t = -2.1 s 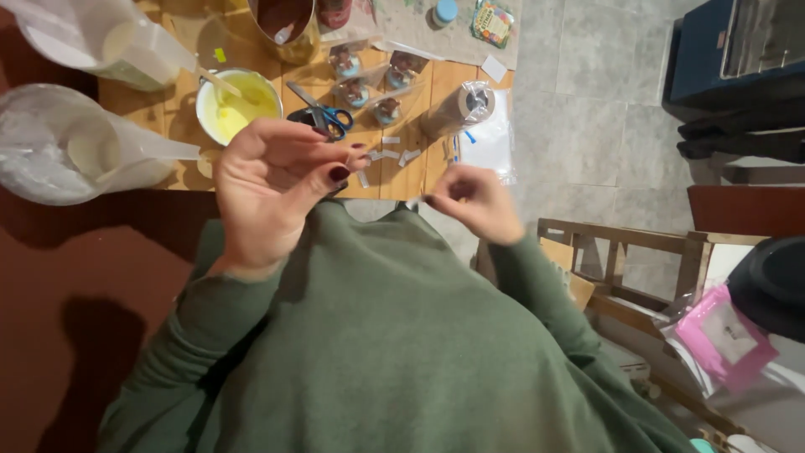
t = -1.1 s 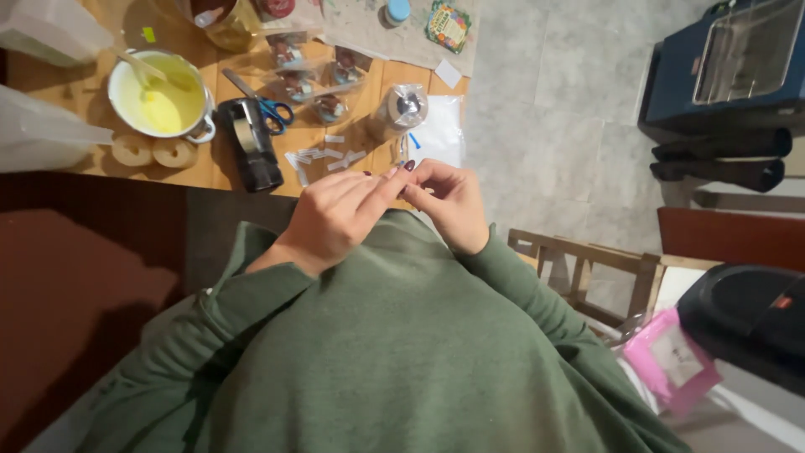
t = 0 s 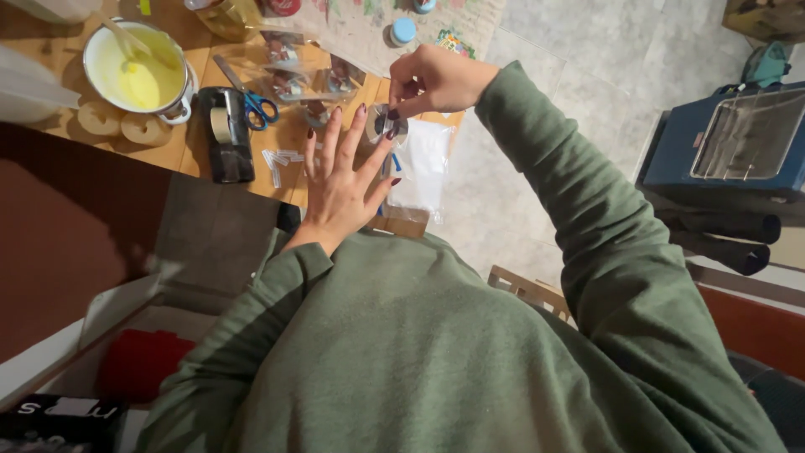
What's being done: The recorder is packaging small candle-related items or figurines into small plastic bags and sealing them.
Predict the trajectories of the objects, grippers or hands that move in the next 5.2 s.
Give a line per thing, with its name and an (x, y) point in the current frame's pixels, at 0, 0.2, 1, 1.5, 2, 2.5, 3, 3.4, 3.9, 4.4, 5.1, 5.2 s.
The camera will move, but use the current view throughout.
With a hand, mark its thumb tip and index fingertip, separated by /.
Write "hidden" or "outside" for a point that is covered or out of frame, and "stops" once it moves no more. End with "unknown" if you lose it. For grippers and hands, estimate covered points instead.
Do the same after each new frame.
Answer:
clear plastic bag: (385, 125) (387, 125) (389, 128) (395, 125) (392, 126) (393, 131) (392, 127) (379, 132) (377, 122) (369, 94) (339, 207) (300, 197)
small white label: (387, 126) (390, 126) (398, 126) hidden hidden hidden hidden (383, 138) (385, 124) (372, 108) (301, 180) (291, 190)
left hand: (394, 176)/(390, 138) (394, 178)/(391, 138) (392, 180)/(389, 139) (414, 178)/(388, 112) (417, 176)/(382, 111) (392, 164)/(386, 119) (384, 151)/(390, 122) (370, 131)/(366, 108) (373, 104)/(370, 98) (345, 79)/(346, 65) (302, 273)/(305, 241) (250, 218)/(247, 186)
right hand: (400, 115)/(400, 108) (398, 117)/(397, 109) (387, 116)/(401, 103) (440, 85)/(438, 94) (445, 129)/(441, 133) (434, 147)/(431, 146) (430, 157)/(426, 154) (423, 159)/(422, 159) (417, 168)/(416, 168) (424, 163)/(423, 165) (313, 219)/(302, 148) (296, 227)/(289, 152)

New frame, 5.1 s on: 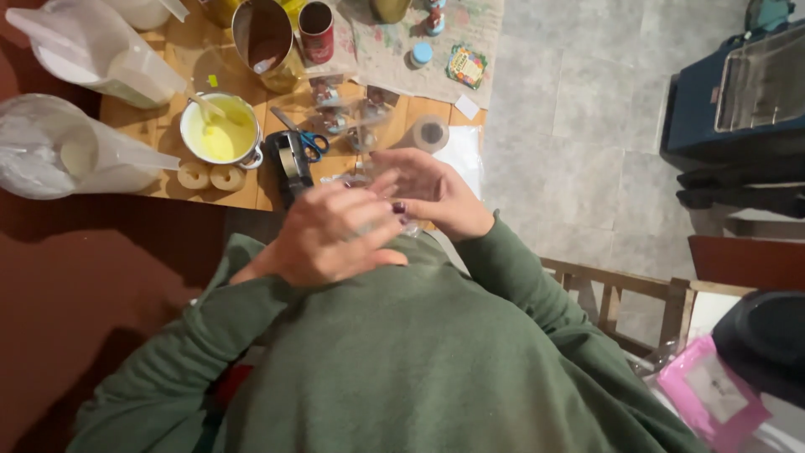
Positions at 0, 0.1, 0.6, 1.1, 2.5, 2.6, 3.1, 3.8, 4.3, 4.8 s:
clear plastic bag: (400, 214) (362, 210) (342, 221) (357, 218) (420, 162) (420, 155) (426, 155) (428, 149) stops
cardboard tube: (426, 136) (426, 136) (426, 136) (462, 114) (411, 31) stops
small white label: (382, 180) (375, 190) (342, 237) (361, 218) hidden hidden (434, 146) (434, 139) stops
brown figurine on blue base: (434, 23) (434, 23) (434, 23) (434, 23) (434, 23) (434, 23) (452, 10) outside outside outside
left hand: (397, 255)/(399, 224) (357, 209)/(356, 181) (318, 193)/(327, 186) (333, 212)/(342, 203) (399, 158)/(402, 143) (400, 152)/(405, 137) (408, 155)/(410, 137) (413, 150)/(414, 132) stops
right hand: (396, 212)/(375, 158) (382, 222)/(366, 163) (375, 246)/(371, 173) (458, 125)/(487, 78) (481, 16)/outside (494, 2)/outside (458, 12)/outside (459, 12)/outside (463, 20)/outside (481, 2)/outside

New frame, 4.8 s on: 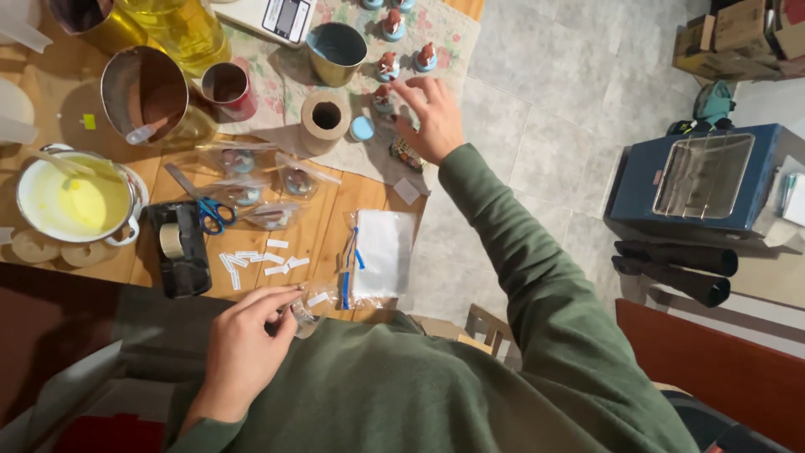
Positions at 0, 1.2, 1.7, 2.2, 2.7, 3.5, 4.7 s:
clear plastic bag: (311, 311) (317, 285) (315, 284) (315, 281) (315, 264) (318, 265) (321, 278)
small white label: (317, 299) (322, 279) (317, 277) (317, 278) (315, 270) hidden hidden
brown figurine on blue base: (384, 99) (391, 111) (393, 119) (392, 117) (395, 183) (320, 271) (316, 282)
left hand: (291, 311)/(298, 290) (291, 289)/(299, 270) (293, 281)/(301, 266) (293, 278)/(301, 261) (310, 266)/(303, 249) (325, 281)/(314, 249) (303, 280)/(316, 270)
right hand: (405, 116)/(397, 81) (389, 119)/(400, 106) (398, 113)/(397, 105) (405, 106)/(401, 104) (424, 167)/(415, 170) (331, 268)/(331, 256) (351, 276)/(350, 278)

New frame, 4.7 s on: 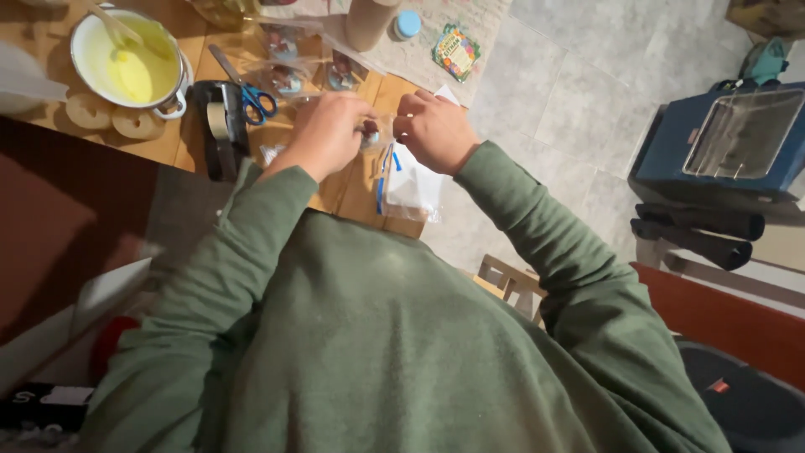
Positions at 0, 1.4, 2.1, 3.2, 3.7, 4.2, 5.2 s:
clear plastic bag: (375, 131) (352, 156) (359, 178) (342, 167) (347, 171) (355, 155) (369, 127)
brown figurine on blue base: (370, 133) (366, 126) (368, 140) (363, 140) (364, 145) stops
left hand: (358, 128)/(372, 119) (338, 135)/(330, 131) (342, 181)/(354, 176) (340, 179)/(342, 150) (343, 184)/(342, 151) (333, 182)/(330, 148) (339, 145)/(337, 125)
right hand: (403, 136)/(403, 137) (386, 145)/(398, 138) (375, 179)/(378, 177) (356, 158)/(367, 154) (355, 165)/(356, 160) (475, 62)/(479, 54) (464, 19)/(471, 16)

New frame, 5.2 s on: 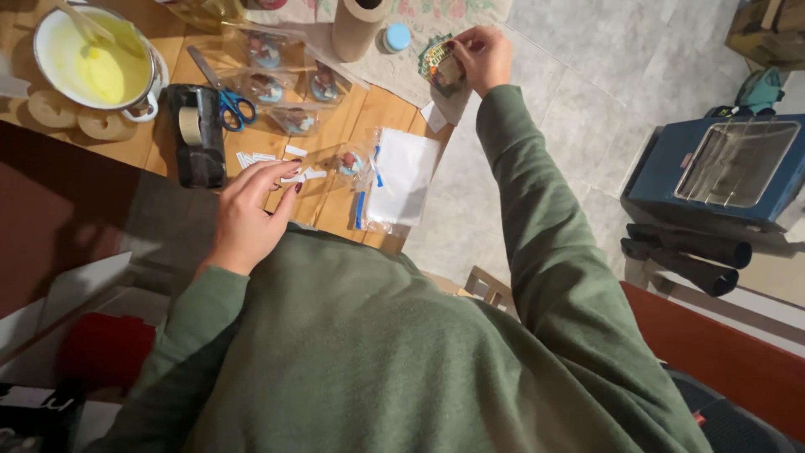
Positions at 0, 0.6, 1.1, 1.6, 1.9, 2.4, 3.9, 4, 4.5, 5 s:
clear plastic bag: (332, 165) (333, 167) (319, 222) (311, 221) (316, 217) (311, 219) (314, 218) (313, 218) (310, 222) (315, 216)
colorful floral card: (443, 63) (447, 66) (369, 161) (338, 235) (338, 244) (313, 223) (313, 220) (313, 219) (308, 223) (313, 216)
left hand: (296, 186)/(293, 164) (295, 182)/(298, 161) (333, 184)/(337, 170) (311, 209)/(301, 198) (310, 196)/(304, 192) (307, 199)/(305, 197) (310, 198)/(306, 195) (309, 197)/(305, 195) (290, 225)/(308, 214) (302, 206)/(307, 188)
right hand: (451, 43)/(458, 40) (465, 46)/(464, 29) (410, 164)/(415, 149) (375, 249)/(373, 240) (362, 248)/(357, 244) (326, 223)/(330, 227) (339, 233)/(313, 212) (348, 229)/(321, 205) (348, 226)/(328, 207) (357, 212)/(356, 201)

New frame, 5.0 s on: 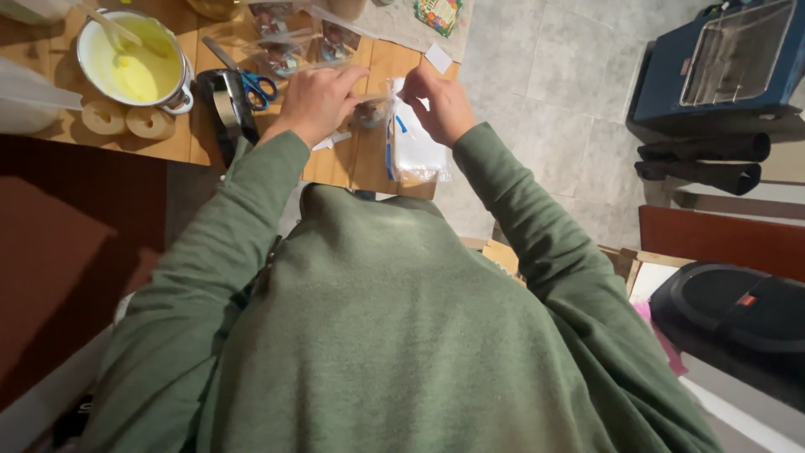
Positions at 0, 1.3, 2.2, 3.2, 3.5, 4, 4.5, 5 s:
clear plastic bag: (371, 108) (363, 113) (363, 113) (363, 113) (363, 113) (363, 113) (390, 98) (389, 100)
piece of clear tape: hidden hidden hidden (251, 165) (242, 180) (430, 141) (418, 78) (412, 69)
left hand: (359, 99)/(362, 78) (195, 155)/(197, 146) (207, 178)/(224, 162) (208, 175)/(228, 161) (207, 171)/(227, 158) (259, 144)/(258, 127) (377, 98)/(378, 80) (369, 83)/(366, 81)
right hand: (409, 98)/(408, 84) (328, 155)/(321, 154) (254, 175)/(261, 181) (253, 174)/(266, 176) (244, 189)/(257, 188) (427, 149)/(435, 132) (420, 89)/(432, 37) (427, 67)/(428, 39)

